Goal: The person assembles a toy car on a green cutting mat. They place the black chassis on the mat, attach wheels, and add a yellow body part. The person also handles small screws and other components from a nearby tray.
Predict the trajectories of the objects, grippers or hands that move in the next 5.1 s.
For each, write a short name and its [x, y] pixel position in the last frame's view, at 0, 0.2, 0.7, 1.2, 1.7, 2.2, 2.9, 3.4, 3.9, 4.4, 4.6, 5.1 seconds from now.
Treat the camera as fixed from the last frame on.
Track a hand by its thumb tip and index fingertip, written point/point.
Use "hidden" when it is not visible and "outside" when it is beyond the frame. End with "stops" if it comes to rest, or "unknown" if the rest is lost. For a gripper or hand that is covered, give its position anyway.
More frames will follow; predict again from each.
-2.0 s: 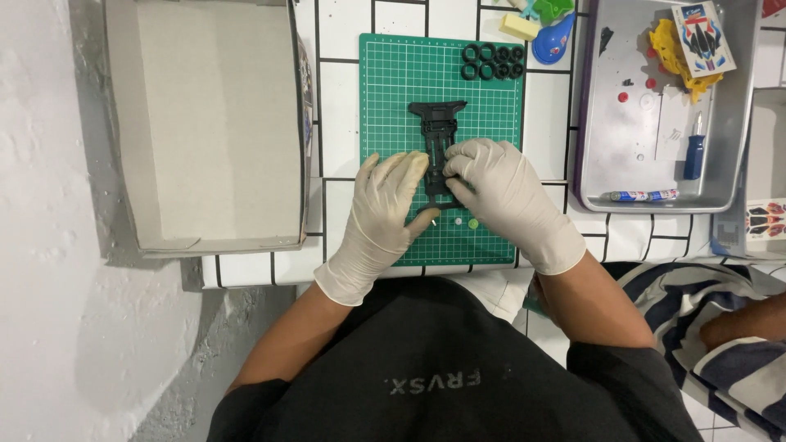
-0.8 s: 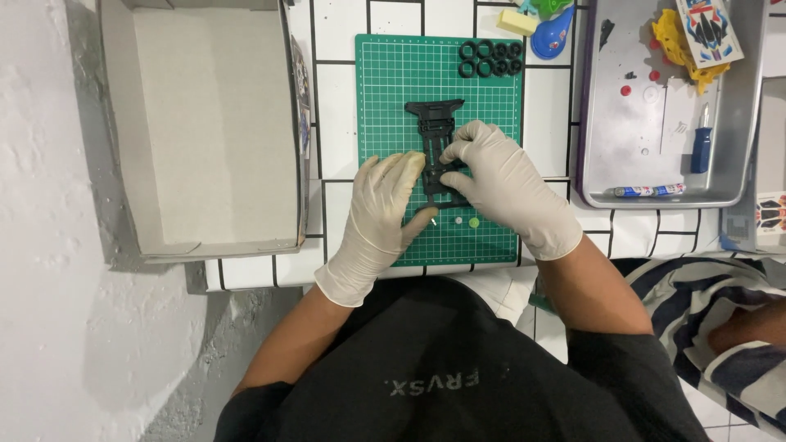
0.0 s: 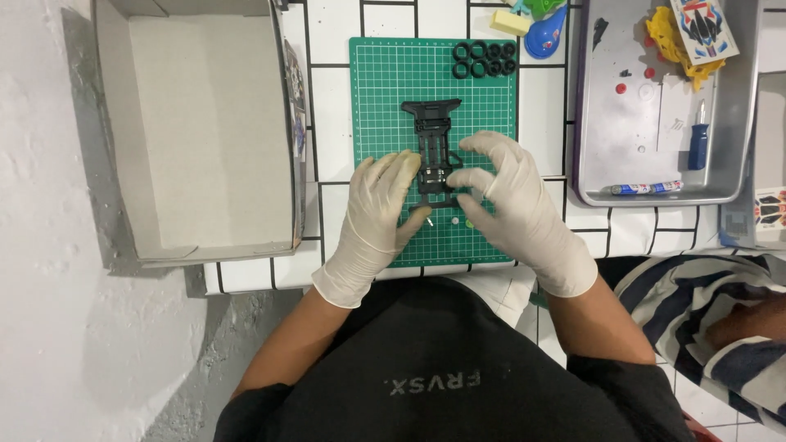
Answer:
yellow car body shell: [671, 44] [671, 44] [671, 44] [671, 44] [674, 57] [694, 27] [706, 5] [707, 27] stops
sticker sheet with black and blue decals: [704, 28] [704, 28] [704, 28] [697, 23] [689, 17] [709, 15] [740, 6] [738, 19] stops
small red roller: [650, 42] [650, 42] [650, 42] [650, 42] [650, 42] [650, 42] [650, 42] [650, 42] [649, 39] [642, 41] [649, 61] [623, 85]
left hand: [434, 203]/[420, 155] [427, 198]/[415, 156] [428, 195]/[426, 179] [422, 189]/[425, 177] [419, 187]/[425, 177] [420, 183]/[426, 175] [416, 181]/[423, 172] [418, 181]/[424, 172] [415, 181]/[423, 174] [418, 182]/[425, 176] [417, 184]/[426, 178] [400, 190]/[410, 177]
right hand: [465, 195]/[453, 182] [476, 218]/[468, 205] [659, 130]/[655, 124] [686, 64]/[702, 61] [690, 54]/[674, 52] [683, 52]/[689, 47] [664, 50]/[655, 52] [660, 74]/[650, 60] [658, 49]/[654, 39] [649, 47]/[643, 50] [651, 78]/[645, 66] [628, 96]/[619, 83]

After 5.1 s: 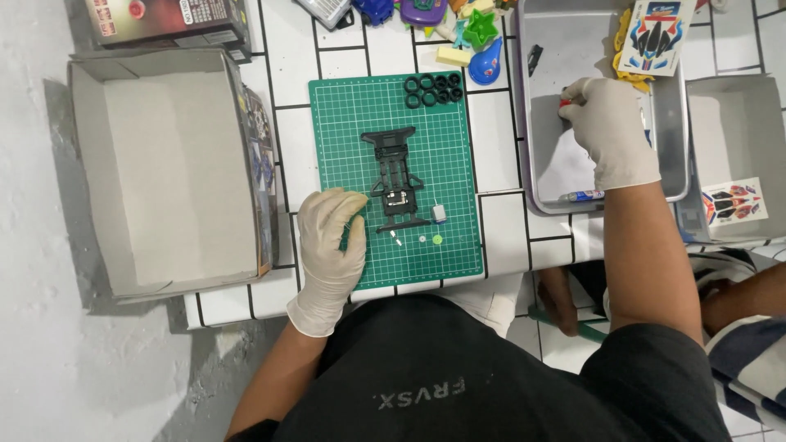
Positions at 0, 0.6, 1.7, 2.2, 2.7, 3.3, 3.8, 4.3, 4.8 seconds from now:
small red roller: [564, 104] hidden [563, 94] [447, 135] [338, 174] stops
small red roller: hidden hidden [562, 94] [445, 131] [331, 166] [333, 163] [323, 174] [332, 160] [332, 157]
small red roller: [565, 101] hidden [564, 94] [448, 130] [334, 167] [341, 173] stops
small red roller: hidden hidden [564, 94] [447, 130] [333, 166] [335, 162] hidden hidden hidden
left hand: [354, 212]/[362, 199] [336, 233]/[344, 222] [335, 229]/[328, 204] [341, 228]/[329, 205] stops
right hand: [570, 110]/[561, 99] [575, 107]/[572, 104] [559, 103]/[559, 100] [341, 178]/[335, 177] [339, 171]/[332, 172] [341, 160]/[337, 161] [339, 164]/[329, 174] [349, 162]/[337, 166] [357, 170]/[346, 165]

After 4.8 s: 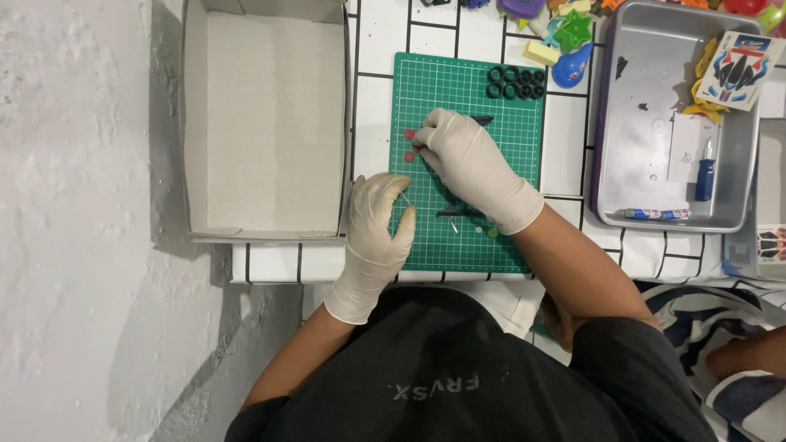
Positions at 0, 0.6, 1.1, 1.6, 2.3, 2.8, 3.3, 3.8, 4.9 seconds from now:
yellow car body shell: [703, 88] [703, 88] [703, 88] [703, 88] [705, 79] [750, 81] [585, 142] [521, 154] [513, 157]
left hand: [411, 207]/[408, 184] [409, 207]/[406, 184] [411, 208]/[407, 185] [409, 205]/[407, 180] [413, 201]/[414, 180] [415, 199]/[418, 183] [430, 203]/[429, 179] [468, 214]/[475, 165] [449, 201]/[465, 163]
right hand: [429, 150]/[419, 144] [414, 162]/[413, 150] [417, 146]/[417, 143] [528, 139]/[529, 130] [711, 109]/[705, 101] [766, 98]/[765, 94] [588, 181]/[590, 160] [528, 196]/[535, 175] [521, 193]/[521, 171]

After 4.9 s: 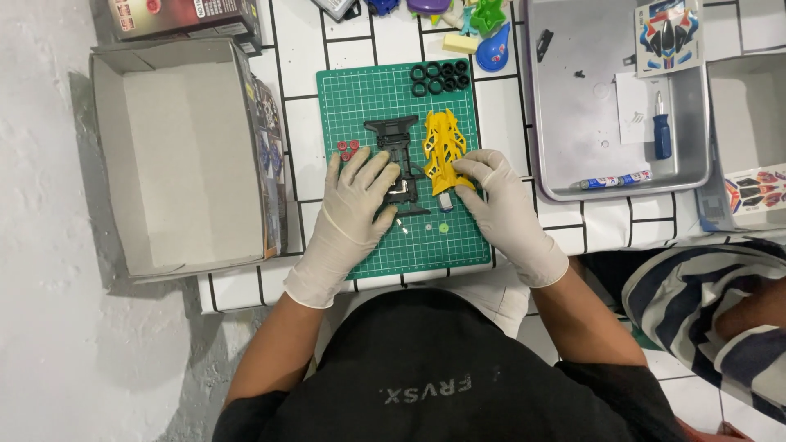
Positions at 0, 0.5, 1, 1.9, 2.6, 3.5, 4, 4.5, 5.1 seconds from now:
small silver and blue motor: [445, 201] [445, 201] [460, 213] [431, 230] [427, 231] [425, 233] [425, 235] [423, 233] [424, 224]
left hand: [394, 206]/[398, 167] [406, 210]/[405, 178] [431, 232]/[429, 212] [422, 236]/[415, 216] [424, 233]/[417, 213] [424, 235]/[417, 215] [432, 234]/[422, 221] [437, 234]/[422, 222] [432, 242]/[424, 226]
right hand: [459, 187]/[455, 165] [443, 217]/[463, 204] [461, 220]/[466, 208] [434, 234]/[425, 218] [431, 233]/[425, 222] [430, 234]/[422, 222] [430, 227]/[433, 224] [425, 229]/[429, 232] [422, 230]/[427, 231]

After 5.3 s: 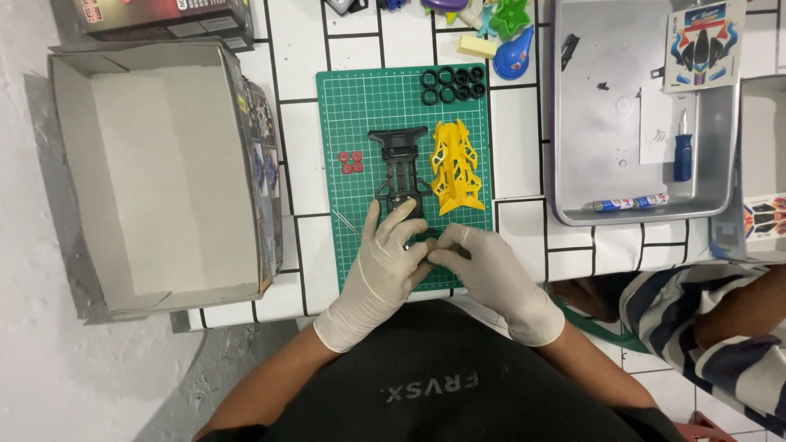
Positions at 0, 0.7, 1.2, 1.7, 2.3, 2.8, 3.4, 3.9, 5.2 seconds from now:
sticker sheet with black and blue decals: [701, 47] [701, 47] [701, 47] [701, 47] [701, 47] [701, 47] [699, 50] [639, 45] [639, 45]
small silver and blue motor: [431, 249] [405, 272] [403, 277] [417, 282] [459, 226] [451, 231] stops
thin black plastic clip: [657, 72] [657, 72] [657, 72] [657, 72] [657, 72] [657, 72] [657, 72] [684, 72] [351, 97]
left hand: [434, 263]/[429, 246] [414, 281]/[419, 262] [408, 278]/[417, 270] [432, 292]/[427, 281] [401, 252]/[395, 234] [380, 248]/[372, 226] [363, 243]/[364, 230] [363, 241]/[365, 229] [359, 244]/[355, 226]
right hand: [427, 255]/[433, 255] [435, 291]/[445, 257] [412, 300]/[426, 276] [413, 298]/[434, 267] [463, 236]/[464, 220] [535, 208]/[535, 204] [729, 69]/[730, 79] [670, 80]/[668, 65] [370, 113]/[364, 115]

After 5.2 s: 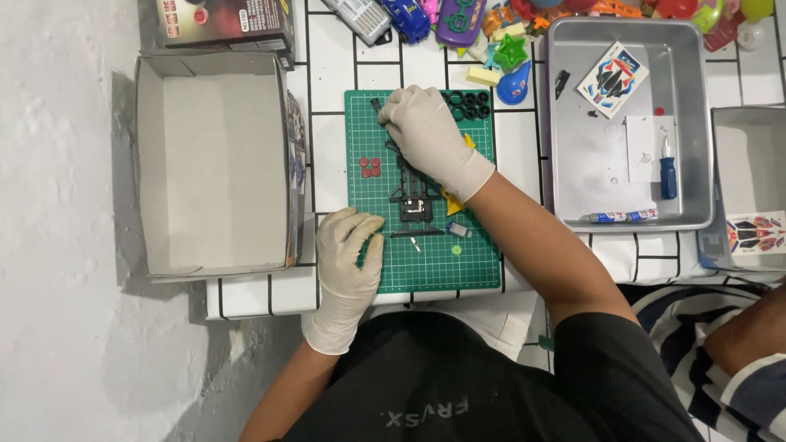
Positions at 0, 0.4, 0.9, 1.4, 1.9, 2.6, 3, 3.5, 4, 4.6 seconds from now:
flat black plastic cover: [561, 83] [547, 82] [528, 80] [527, 106] [520, 114] [412, 112] [412, 112] [412, 112] [412, 112] hidden
tiny black plastic latch: [592, 114] [592, 114] [592, 114] [592, 114] [592, 114] [592, 114] [582, 109] [568, 101] [419, 71] [420, 108]
left hand: [380, 229]/[376, 215] [380, 232]/[384, 221] [403, 204]/[402, 189] [387, 162]/[389, 154] [382, 165]/[389, 164] [470, 162]/[469, 147] [565, 143]/[562, 133] [537, 119]/[539, 104] [421, 80]/[423, 61] [416, 110]/[421, 116]
right hand: [393, 123]/[387, 124] [566, 89]/[551, 80] [538, 84]/[523, 83] [567, 82]/[554, 73] [527, 112]/[526, 107] [465, 100]/[460, 99] [591, 116]/[582, 111] [565, 112]/[568, 98] [476, 99]/[471, 81] [578, 155]/[570, 143]

